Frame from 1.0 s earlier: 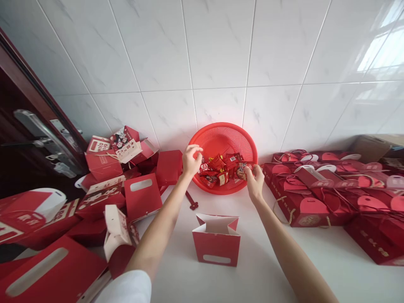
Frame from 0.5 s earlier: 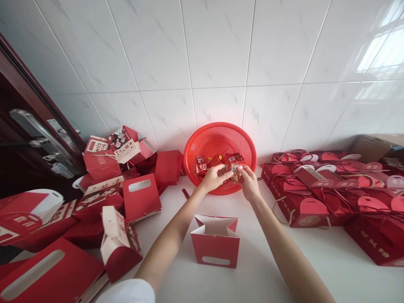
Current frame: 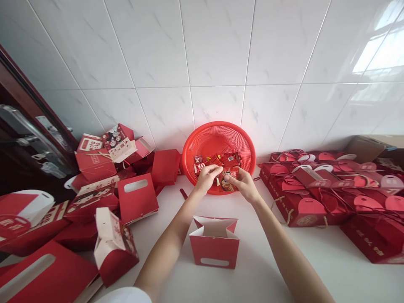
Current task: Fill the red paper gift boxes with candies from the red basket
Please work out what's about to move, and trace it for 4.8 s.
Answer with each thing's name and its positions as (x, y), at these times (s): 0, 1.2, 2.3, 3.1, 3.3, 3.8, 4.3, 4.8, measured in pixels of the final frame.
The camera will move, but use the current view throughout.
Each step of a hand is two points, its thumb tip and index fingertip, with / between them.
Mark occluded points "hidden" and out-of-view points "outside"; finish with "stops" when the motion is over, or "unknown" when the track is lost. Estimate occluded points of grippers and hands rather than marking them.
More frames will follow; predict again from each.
red snack packet with picture: (229, 179) (235, 173) (237, 172) (231, 204) stops
red packet with white label: (199, 164) (199, 164) (199, 164) (210, 154) (205, 161) (207, 157) (209, 153) (212, 149)
left hand: (225, 166)/(221, 174) (229, 175)/(229, 178) (227, 171)/(225, 175) (210, 157)/(211, 149) (203, 152)/(210, 144) (222, 169)/(226, 169) (228, 169)/(227, 155) (212, 153)/(212, 142)
right hand: (226, 176)/(228, 174) (240, 164)/(238, 162) (244, 162)/(241, 160) (233, 191)/(232, 194) (233, 191)/(233, 193) (235, 196)/(232, 194) stops

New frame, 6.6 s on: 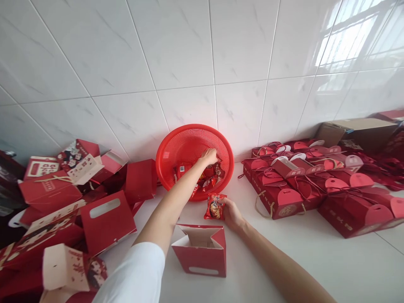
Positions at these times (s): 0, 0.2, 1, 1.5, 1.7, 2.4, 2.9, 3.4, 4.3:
red gift box with window: (201, 252) (201, 252) (201, 252) (201, 252) (201, 252) (201, 252) (201, 252) (207, 246) (211, 243)
red snack packet with picture: (215, 207) (215, 206) (221, 195) (226, 200) (228, 197) (231, 201) (234, 201) (225, 197) (208, 218)
small red candy: (218, 159) (216, 155) (191, 232) hidden hidden hidden (197, 232) hidden hidden
left hand: (219, 161)/(219, 159) (219, 154)/(218, 156) (194, 228)/(201, 229) (189, 229)/(211, 226) (198, 221)/(216, 217) outside (193, 237)/(204, 228) (205, 227)/(208, 212) (211, 236)/(215, 207)
right hand: (217, 202)/(215, 200) (218, 202)/(214, 199) (225, 184)/(220, 178) (225, 192)/(224, 187) (228, 190)/(227, 185) (231, 194)/(230, 187) (236, 192)/(235, 187) (227, 195)/(223, 183) (207, 228)/(203, 235)

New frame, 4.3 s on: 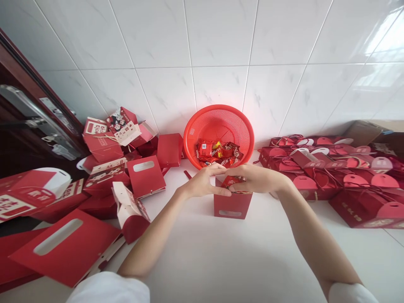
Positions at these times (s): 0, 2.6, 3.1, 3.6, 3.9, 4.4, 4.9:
red gift box with window: (232, 199) (229, 192) (229, 194) (229, 190) stops
left hand: (232, 196)/(236, 176) (233, 188)/(233, 168) (232, 182)/(235, 169) (225, 181)/(228, 159) (225, 175)/(228, 165) (223, 177)/(229, 169) (224, 173)/(225, 172)
right hand: (231, 188)/(227, 192) (230, 188)/(226, 187) (233, 182)/(233, 185) (241, 184)/(239, 161) (240, 174)/(237, 168) stops

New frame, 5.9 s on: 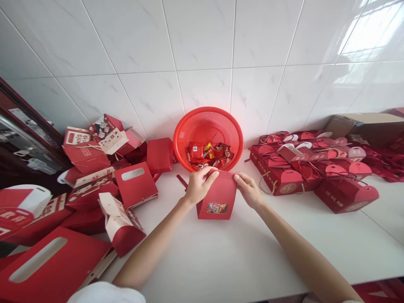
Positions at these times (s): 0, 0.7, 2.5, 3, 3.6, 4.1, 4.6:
red gift box with window: (136, 184) (136, 184) (136, 184) (136, 184) (154, 173) (244, 207) (221, 210)
left hand: (219, 172)/(219, 173) (217, 171)/(218, 174) (253, 236)/(249, 239) unknown

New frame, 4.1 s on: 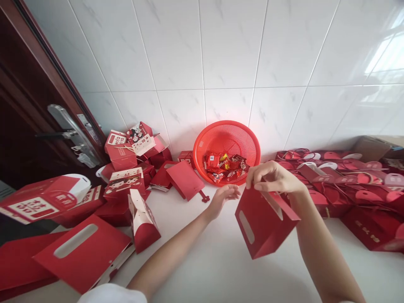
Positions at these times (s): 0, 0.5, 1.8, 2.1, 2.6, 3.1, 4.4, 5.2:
red gift box with window: (265, 221) (238, 221) (228, 195) (235, 204) stops
bunch of small wrapped candies: hidden hidden hidden hidden (240, 155) (243, 161) (228, 168) (246, 158)
left hand: (237, 188)/(242, 193) (236, 193)/(237, 180) (225, 176)/(223, 181) (229, 180)/(226, 184) (216, 173)/(219, 179) (227, 169)/(227, 161) (222, 159)/(220, 158) (214, 169)/(212, 160)
right hand: (252, 187)/(259, 192) (233, 191)/(228, 184) (247, 163)/(245, 166) (249, 162)/(246, 160) (239, 158)/(235, 156) (244, 160)/(246, 155) (225, 170)/(226, 168) (247, 155)/(247, 157)

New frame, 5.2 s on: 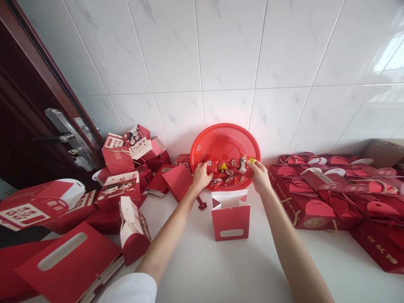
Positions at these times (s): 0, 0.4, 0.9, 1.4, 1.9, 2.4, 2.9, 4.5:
bunch of small wrapped candies: (246, 163) (248, 164) (247, 163) (236, 167) (242, 165) (245, 165) (242, 167) (260, 160)
left hand: (213, 174)/(211, 164) (217, 174)/(215, 167) (208, 163)/(208, 159) (216, 165)/(219, 167) (216, 160)/(214, 162) (217, 180)/(218, 176) (214, 163)/(209, 169) (235, 166)/(235, 166)
right hand: (246, 161)/(247, 162) (247, 162)/(248, 162) (244, 164)/(247, 163) (235, 167)/(235, 164) (239, 165)/(240, 164) (242, 165)/(243, 163) (239, 166)/(239, 165) (256, 161)/(258, 160)

